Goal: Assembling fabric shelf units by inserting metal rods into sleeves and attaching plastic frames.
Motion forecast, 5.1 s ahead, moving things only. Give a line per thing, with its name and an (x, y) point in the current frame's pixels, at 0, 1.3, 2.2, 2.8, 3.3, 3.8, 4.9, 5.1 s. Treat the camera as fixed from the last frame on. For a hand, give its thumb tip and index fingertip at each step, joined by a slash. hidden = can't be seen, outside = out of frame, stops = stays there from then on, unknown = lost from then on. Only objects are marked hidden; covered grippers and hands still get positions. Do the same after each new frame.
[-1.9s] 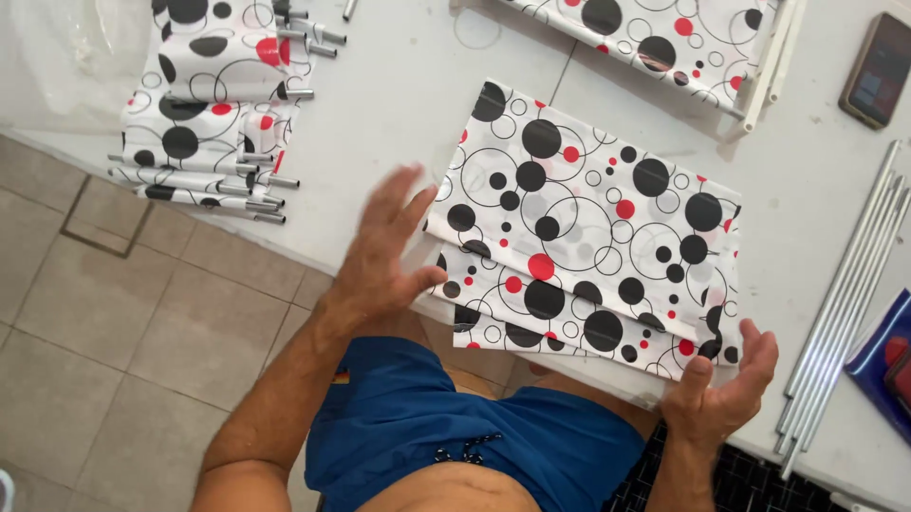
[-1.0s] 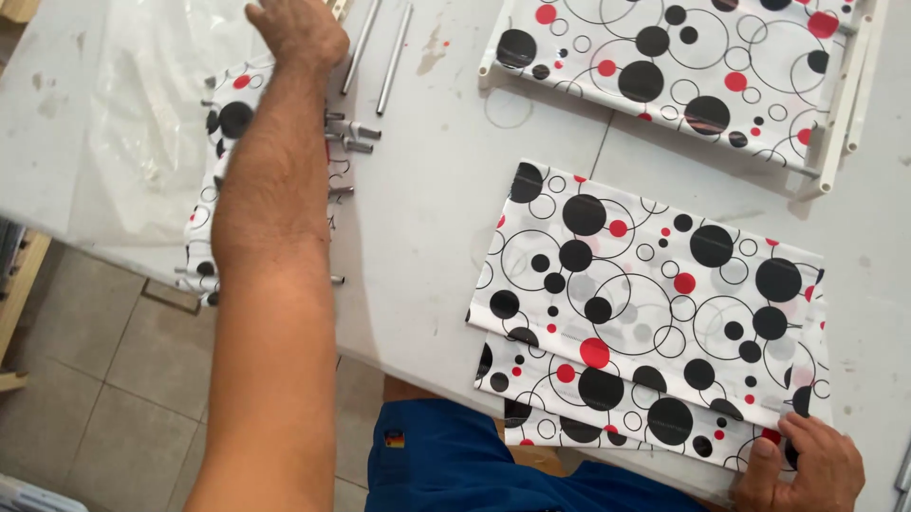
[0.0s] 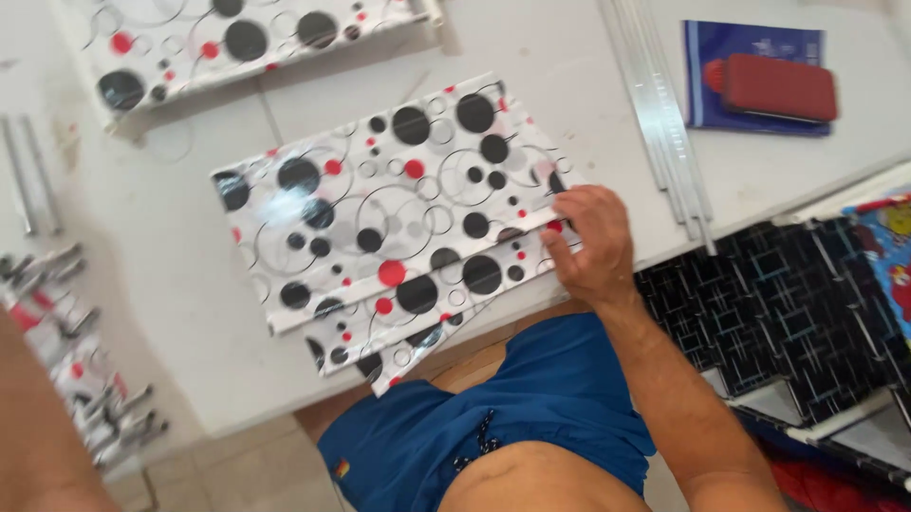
white fabric sheet with black and red circles: (391, 199) (377, 198) (376, 194) (376, 190) (352, 197) (368, 209) (337, 218) (334, 220)
long silver metal rod: hidden (639, 104) (666, 308) (644, 297) (511, 264) (419, 273) (357, 306) (359, 315)
left hand: (62, 160)/(60, 146) (514, 254)/(505, 236) (506, 276)/(503, 265) (508, 281)/(503, 269) (494, 269)/(480, 263) (501, 265)/(488, 263) (491, 313)/(470, 303) (477, 216)/(465, 216)
right hand: (539, 236)/(553, 208) (628, 132)/(646, 135) (739, 335)/(737, 327) (701, 300)/(704, 293) (602, 259)/(602, 255) (555, 246)/(548, 234) (612, 185)/(620, 167) (631, 135)/(657, 129)

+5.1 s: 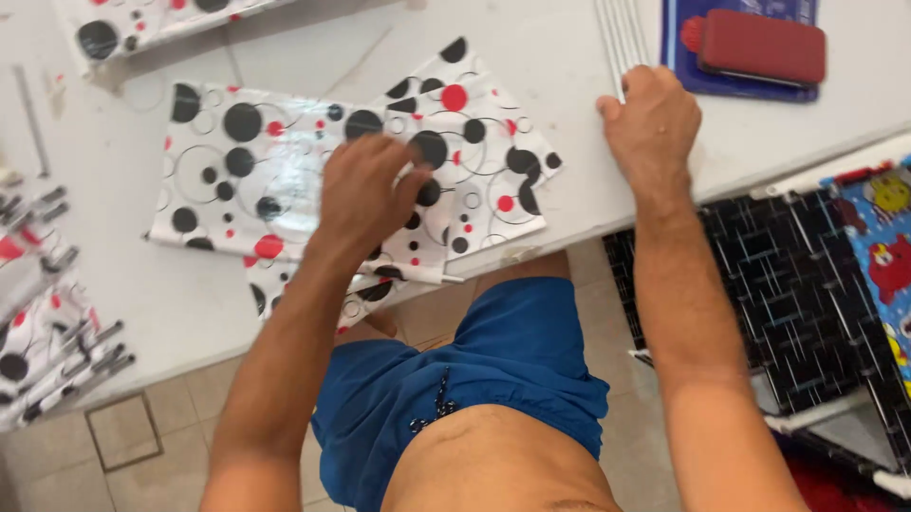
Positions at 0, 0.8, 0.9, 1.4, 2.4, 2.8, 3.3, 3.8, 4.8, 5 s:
white fabric sheet with black and red circles: (306, 182) (312, 195) (312, 195) (314, 192) (361, 190) (352, 176) (361, 171) (374, 169) (325, 168) (319, 178)
long silver metal rod: (626, 64) (620, 215) (618, 220) (609, 217) (379, 113) (351, 109) (340, 96) (358, 93) (306, 97) (308, 99)
left hand: (427, 177)/(417, 177) (442, 140)/(450, 129) (443, 138)/(450, 132) (448, 137)/(452, 138) (413, 121)/(406, 137) (400, 117)/(397, 130) (404, 92)/(398, 87) (19, 158)/(4, 153) (399, 86)/(400, 76) (385, 77)/(397, 84)
right hand: (601, 103)/(628, 97) (695, 259)/(689, 250) (691, 261)/(686, 253) (666, 239)/(659, 232) (509, 115)/(515, 117) (472, 108)/(476, 115) (471, 97)/(465, 78) (646, 212)/(659, 178) (479, 84)/(478, 53) (486, 90)/(484, 60)

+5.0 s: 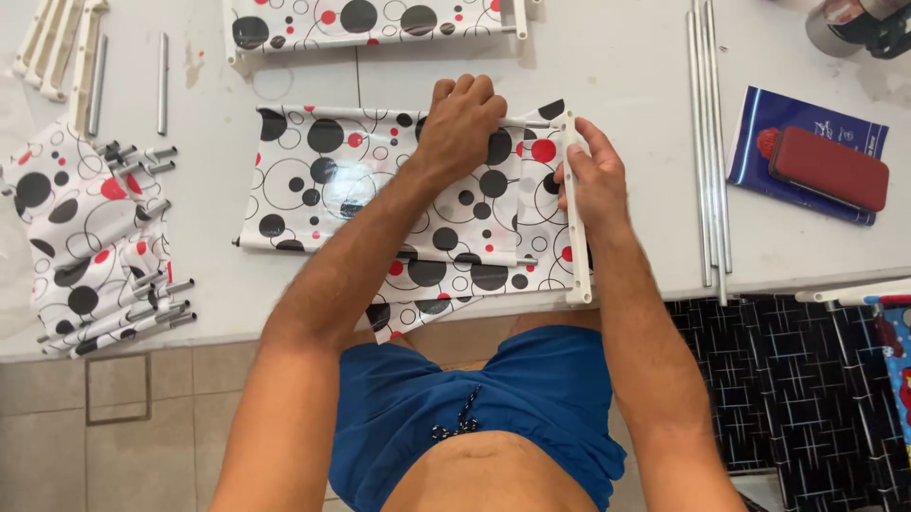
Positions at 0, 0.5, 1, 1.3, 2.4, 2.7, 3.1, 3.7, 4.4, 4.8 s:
white fabric sheet with black and red circles: (384, 185) (393, 195) (390, 187) (390, 184) (376, 178) (386, 180) (416, 120) (513, 86) (441, 198) (441, 198)
long silver metal rod: (384, 252) (384, 252) (384, 252) (399, 249) (392, 251) (390, 252) (364, 204) (382, 103) (436, 268) (436, 268)
long silver metal rod: (408, 117) (398, 120) (383, 119) (379, 116) (379, 116) (379, 116) (509, 17) (640, 91) (448, 132) (448, 132)
cream plastic side bracket: (576, 208) (566, 195) (545, 172) (547, 164) (547, 165) (543, 164) (617, 158) (471, 199) (273, 194) (273, 194)
left hand: (484, 114)/(492, 121) (481, 125)/(482, 130) (492, 135)/(506, 126) (541, 253)/(536, 233) (534, 241)/(537, 239) (528, 244)/(536, 242) (440, 225)/(442, 215) (398, 158)/(386, 157) (333, 72)/(347, 59) (89, 114)/(69, 99)
right hand: (575, 146)/(577, 119) (561, 139)/(561, 97) (543, 169)/(576, 111) (550, 215)/(565, 178) (556, 199)/(561, 160) (548, 205)/(555, 164) (573, 230)/(607, 179) (574, 150)/(575, 152) (455, 309)/(439, 290) (520, 348)/(506, 321)

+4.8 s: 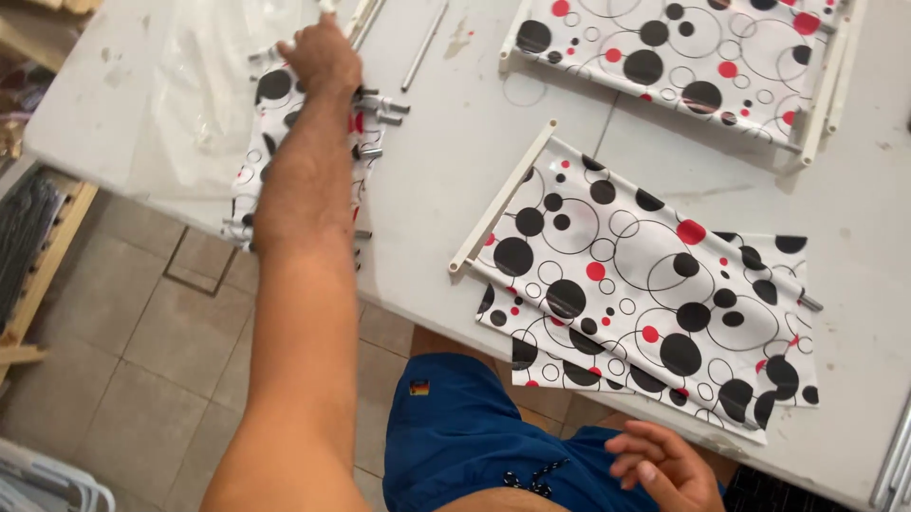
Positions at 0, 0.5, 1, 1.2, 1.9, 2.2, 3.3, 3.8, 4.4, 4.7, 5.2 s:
white fabric sheet with black and red circles: (633, 270) (633, 270) (627, 279) (615, 267) (626, 274) (619, 272) (602, 255) (623, 274) (625, 278) (648, 287) (695, 297)
long silver metal rod: (605, 337) (605, 337) (605, 337) (605, 337) (605, 337) (605, 337) (583, 331) (609, 362) (605, 366) (627, 380) (642, 404)
long silver metal rod: (680, 220) (680, 220) (684, 225) (668, 214) (690, 219) (682, 217) (660, 203) (660, 203) (660, 203) (696, 207) (756, 196)
cream plastic side bracket: (503, 196) (503, 196) (503, 196) (503, 196) (503, 196) (503, 196) (503, 196) (503, 196) (503, 196) (512, 222) (480, 198)
cream plastic side bracket: hidden hidden (835, 429) (871, 433) (836, 409) (835, 404) (811, 365) (826, 362) (818, 360) (868, 380) outside
left hand: (343, 46)/(335, 26) outside (781, 291)/(812, 268) (760, 269)/(747, 269) (798, 278)/(784, 275) (793, 275)/(780, 278) (727, 414)/(741, 407) (767, 435)/(777, 420) (772, 442)/(760, 434) (524, 266)/(499, 232) (485, 256)/(494, 221)
right hand: (641, 465)/(629, 425) (692, 468)/(658, 415) (855, 414)/(877, 369) (895, 413)/(910, 365) (877, 374)/(901, 322) (861, 370)/(904, 319) (800, 395)/(820, 361) (817, 392)/(834, 357) (796, 396)/(820, 363) (844, 421)/(865, 383) outside/(907, 407)

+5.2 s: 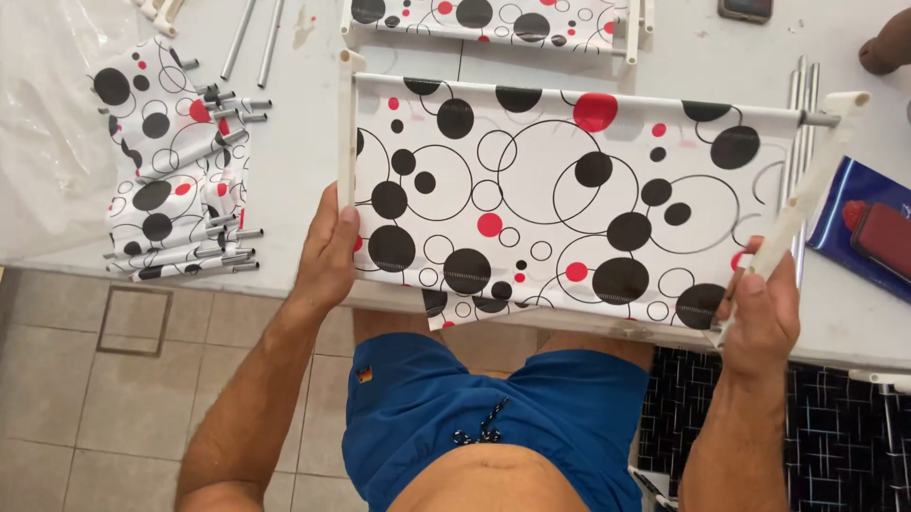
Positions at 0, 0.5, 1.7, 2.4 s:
white fabric sheet with black and red circles: (555, 199) (551, 215) (657, 78) (634, 100)
long silver metal rod: (530, 303) (528, 311) (867, 134) (789, 136)
long silver metal rod: (584, 98) (569, 116) (488, 67) (485, 88)
cream plastic side bracket: (346, 164) (348, 166) (582, 240) (566, 215)
cream plastic side bracket: (786, 220) (761, 232) hidden hidden
left hand: (350, 208)/(360, 178) (354, 209)/(358, 179) (514, 112)/(517, 109) (499, 144)/(493, 141)
right hand: (747, 269)/(740, 240) (731, 280)/(720, 258) outside (792, 141)/(762, 117)

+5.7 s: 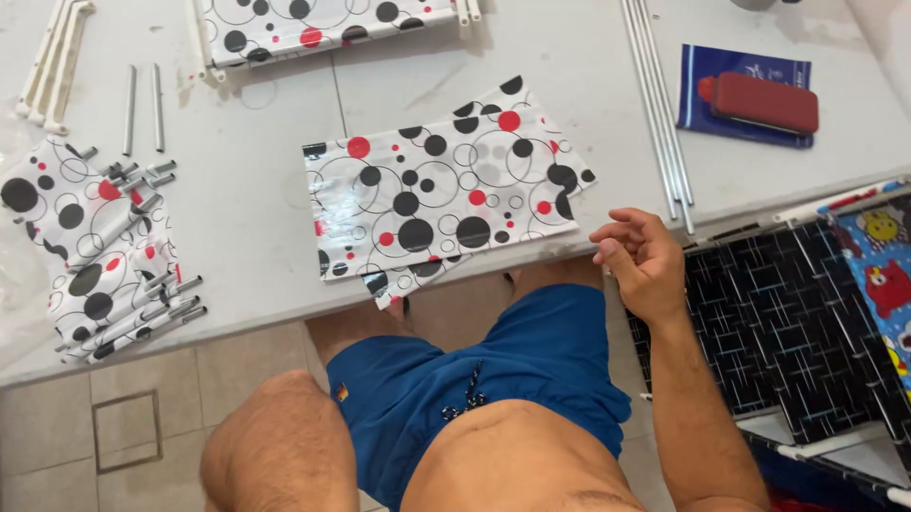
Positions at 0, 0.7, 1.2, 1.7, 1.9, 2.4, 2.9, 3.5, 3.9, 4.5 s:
white fabric sheet with black and red circles: (438, 192) (438, 192) (438, 192) (438, 192) (443, 193) (398, 178) (363, 160) (361, 169) stops
pair of long silver metal rods: (658, 107) (658, 107) (658, 107) (658, 107) (661, 111) (660, 114) (680, 95) (613, 271) (625, 283) (616, 277)
left hand: (258, 31)/(237, 17) (286, 155)/(265, 160) unknown
right hand: (605, 237)/(611, 213) (583, 267)/(584, 243) (579, 254)/(580, 235) (652, 190)/(659, 185) (667, 179)/(682, 171) (665, 181)/(682, 186) (672, 197)/(668, 182) (715, 317)/(713, 312) (722, 326)/(723, 325) (709, 312)/(711, 309)

